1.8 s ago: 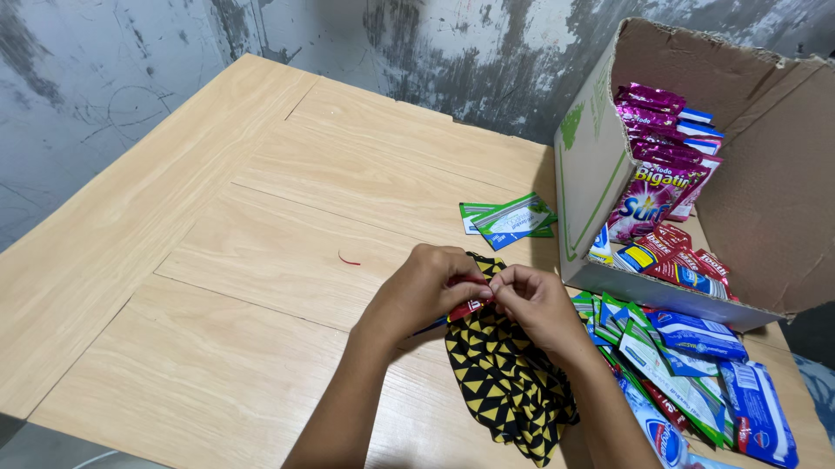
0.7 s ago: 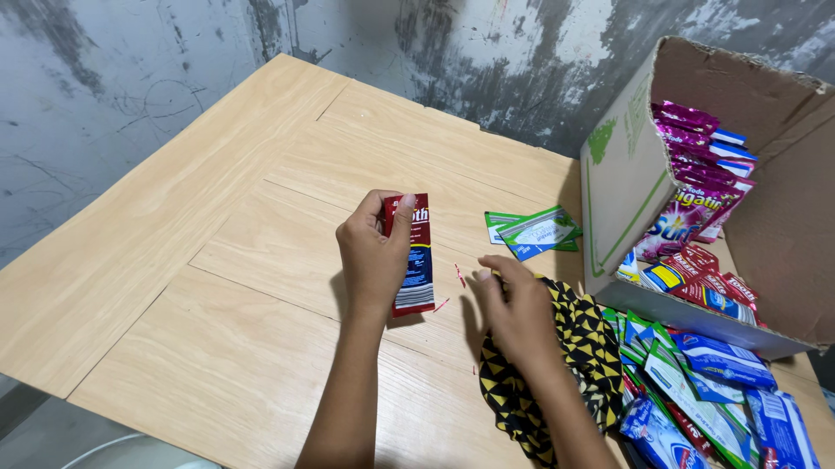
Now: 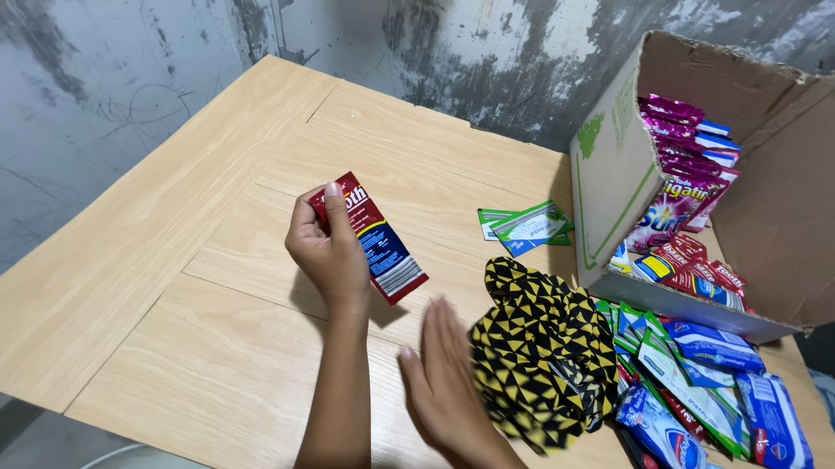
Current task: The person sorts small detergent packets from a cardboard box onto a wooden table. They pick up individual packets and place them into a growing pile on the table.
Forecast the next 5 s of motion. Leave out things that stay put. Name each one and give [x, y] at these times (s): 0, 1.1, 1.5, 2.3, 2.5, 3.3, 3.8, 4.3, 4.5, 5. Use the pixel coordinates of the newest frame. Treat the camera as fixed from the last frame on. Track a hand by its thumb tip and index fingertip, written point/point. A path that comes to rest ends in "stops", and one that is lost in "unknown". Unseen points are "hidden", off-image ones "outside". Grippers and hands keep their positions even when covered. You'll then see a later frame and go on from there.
black and yellow patterned cloth: [541, 354] [560, 356] stops
red toothpaste sachet: [370, 238] [722, 202] hidden hidden hidden hidden hidden hidden hidden hidden
red toothpaste sachet: hidden hidden hidden hidden hidden outside [459, 361] [441, 362] [441, 365] [448, 386]
pair of red toothpaste sachets: hidden hidden hidden hidden hidden [821, 201] [492, 341] [478, 335] [477, 327] [479, 324]
left hand: [330, 186]/[346, 194] [738, 185]/[720, 185] [685, 253]/[693, 244] [680, 259]/[685, 243] [670, 265]/[666, 250] [827, 160]/[814, 144] [498, 304]/[486, 303] [476, 304]/[485, 257] [473, 294]/[479, 248] [478, 284]/[483, 265]
right hand: [407, 346]/[436, 299] [495, 278]/[458, 261] [499, 272]/[463, 258] [508, 274]/[475, 263] [506, 275]/[472, 265] [537, 284]/[508, 268] [540, 303]/[522, 290] [496, 304]/[496, 283] [502, 303]/[511, 271] [513, 301]/[522, 268]

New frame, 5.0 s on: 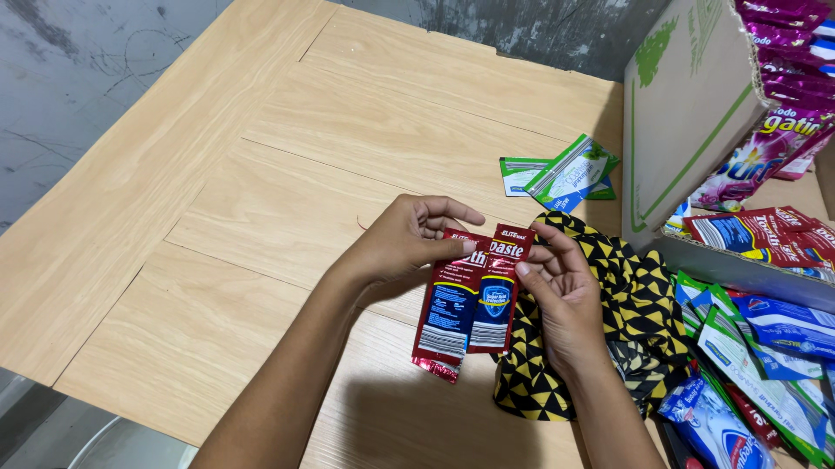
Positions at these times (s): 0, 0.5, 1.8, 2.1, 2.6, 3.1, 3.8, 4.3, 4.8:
red toothpaste sachet: [438, 362] [446, 316] [452, 308] [448, 308] [450, 312] [472, 300] [467, 295] [463, 285] [430, 273]
pair of red toothpaste sachets: [475, 293] [627, 265] [739, 221] stops
left hand: [472, 248]/[481, 225] [460, 225]/[454, 216] [500, 280]/[496, 273] [499, 287]/[496, 275] [496, 285]/[491, 277] [498, 278]/[487, 274] [497, 275]/[486, 273] [485, 261]/[477, 259] [450, 203]/[448, 204]
right hand: [519, 265]/[533, 225] [675, 261]/[694, 252] [516, 266]/[510, 263] [514, 273]/[512, 265] [510, 283]/[510, 284] [520, 270]/[514, 277] [515, 267]/[506, 274] [516, 259]/[514, 270] [482, 245]/[466, 242]

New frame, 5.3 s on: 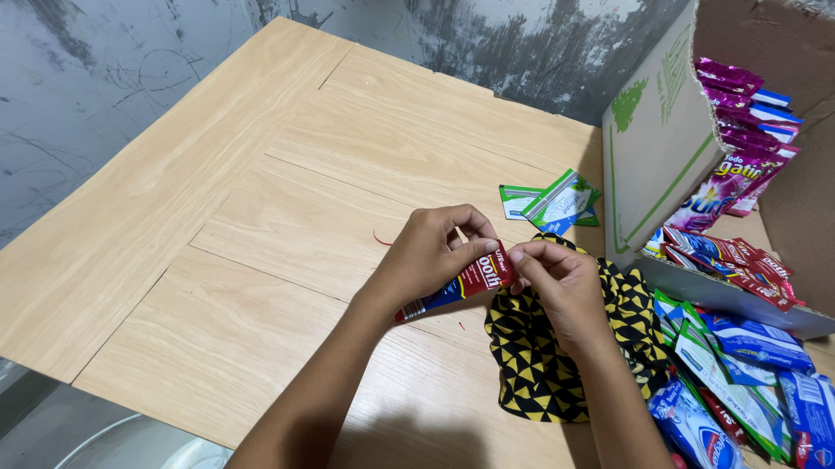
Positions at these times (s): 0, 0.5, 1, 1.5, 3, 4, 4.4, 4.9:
red toothpaste sachet: [459, 284] [461, 266] [458, 277] [464, 271] [834, 269] [760, 285] hidden hidden
left hand: [495, 248]/[489, 242] [492, 238]/[488, 240] [493, 255]/[487, 256] [497, 251]/[495, 247] [613, 250]/[615, 254] [594, 237]/[600, 244] [594, 237]/[600, 242] [593, 231]/[599, 234]
right hand: [517, 256]/[507, 257] [506, 270]/[499, 282] [505, 270]/[500, 274] [509, 277]/[506, 294] outside [747, 249]/[748, 240] [713, 244]/[717, 250] outside

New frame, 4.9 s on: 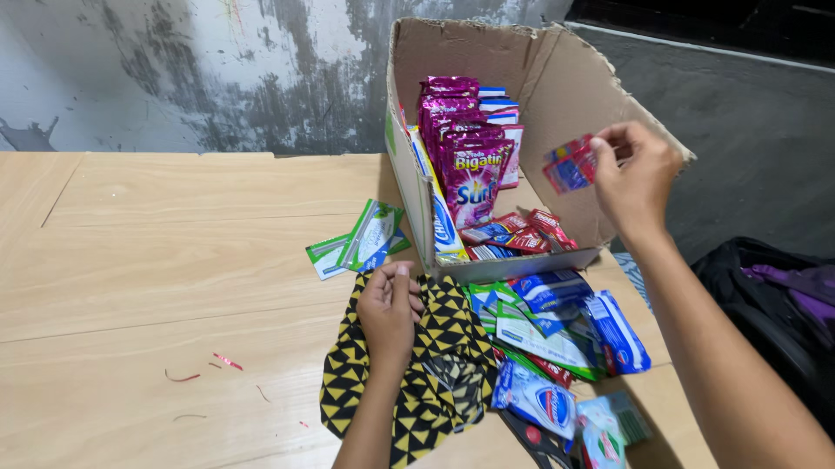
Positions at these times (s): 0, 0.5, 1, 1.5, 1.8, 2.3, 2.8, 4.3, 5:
red sachet labeled 'Tooth': [577, 167] [411, 384] [387, 393] [391, 414] [391, 437] stops
red sachet labeled 'paste': [581, 154] [397, 356] [370, 365] [385, 375] [390, 379] [379, 380] [382, 382] [379, 386] [389, 385]
left hand: [404, 268]/[413, 265] [416, 357]/[413, 347] [386, 376]/[383, 361] [390, 366]/[386, 360] [404, 364]/[399, 357] [411, 373]/[404, 365] [419, 376]/[410, 368] [420, 381]/[409, 369] [418, 372]/[408, 364]
right hand: [599, 139]/[600, 141] [449, 327]/[447, 322] [445, 331]/[425, 335] [430, 346]/[424, 342] [423, 352]/[418, 349] [429, 356]/[425, 356] [433, 358]/[428, 358] [433, 366]/[427, 362] [431, 353]/[428, 366]

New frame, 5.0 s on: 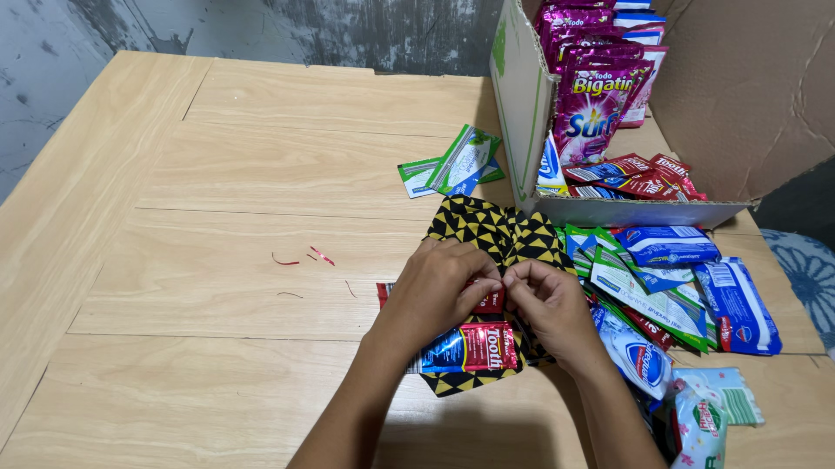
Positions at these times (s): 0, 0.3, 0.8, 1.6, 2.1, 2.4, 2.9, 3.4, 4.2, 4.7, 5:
red sachet labeled 'paste': [463, 297] [466, 291] [466, 293] [459, 290] [448, 279] [423, 261] [360, 236] [380, 249] [359, 248] [313, 223] [325, 230]
left hand: [496, 286]/[487, 278] [503, 285]/[497, 276] [498, 280]/[488, 272] [488, 264]/[478, 273] [468, 247]/[460, 256] [441, 228]/[434, 238] [379, 198]/[370, 209] [418, 225]/[399, 227] [404, 219]/[389, 226] [305, 177]/[303, 188] [333, 186]/[327, 197]
right hand: [508, 277]/[503, 289] [512, 276]/[507, 286] [511, 280]/[503, 284] [500, 276]/[501, 278] [494, 279]/[494, 286] [502, 279]/[500, 283] [398, 260]/[391, 249] [437, 239]/[432, 244] [455, 254]/[452, 264] [364, 254]/[360, 263] [373, 260]/[369, 254]

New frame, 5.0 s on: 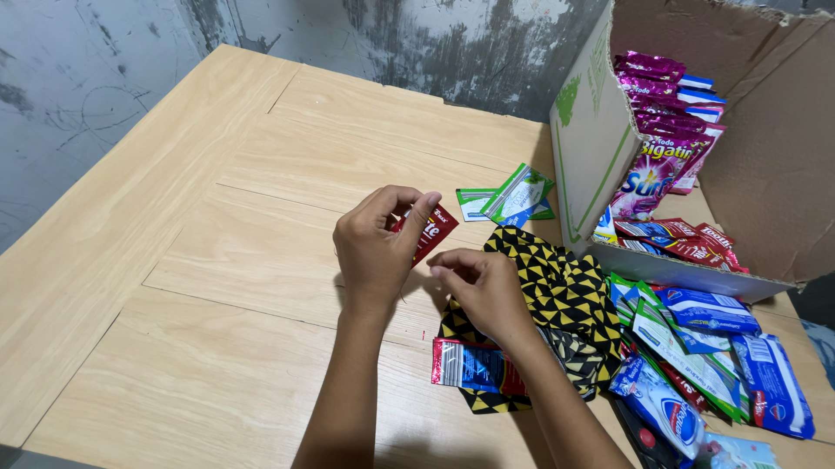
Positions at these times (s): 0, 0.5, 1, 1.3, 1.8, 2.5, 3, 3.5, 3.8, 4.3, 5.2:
red sachet labeled 'Tooth': [485, 367] [485, 367] [485, 367] [485, 367] [489, 375] [504, 329] [560, 362] [715, 321] [736, 217] hidden hidden
red sachet labeled 'paste': [415, 232] [431, 249] [430, 256] [450, 266] [694, 293] [605, 365] [611, 365] [691, 316] [735, 210] [602, 213] [663, 195]
left hand: [433, 194]/[421, 203] [468, 220]/[457, 224] [478, 229]/[461, 232] [471, 209]/[464, 216] [509, 382]/[505, 335] [535, 306]/[538, 274] [614, 339]/[615, 291] [559, 267]/[560, 269] [566, 269]/[568, 269] stops
right hand: [436, 270]/[432, 264] [480, 245]/[473, 250] [479, 257]/[475, 269] [475, 260]/[471, 259] [739, 300]/[733, 297] [630, 363]/[616, 348] [612, 353]/[606, 337] [738, 316]/[744, 290] [746, 201]/[740, 196] [640, 224]/[642, 210] [661, 178]/[653, 164]

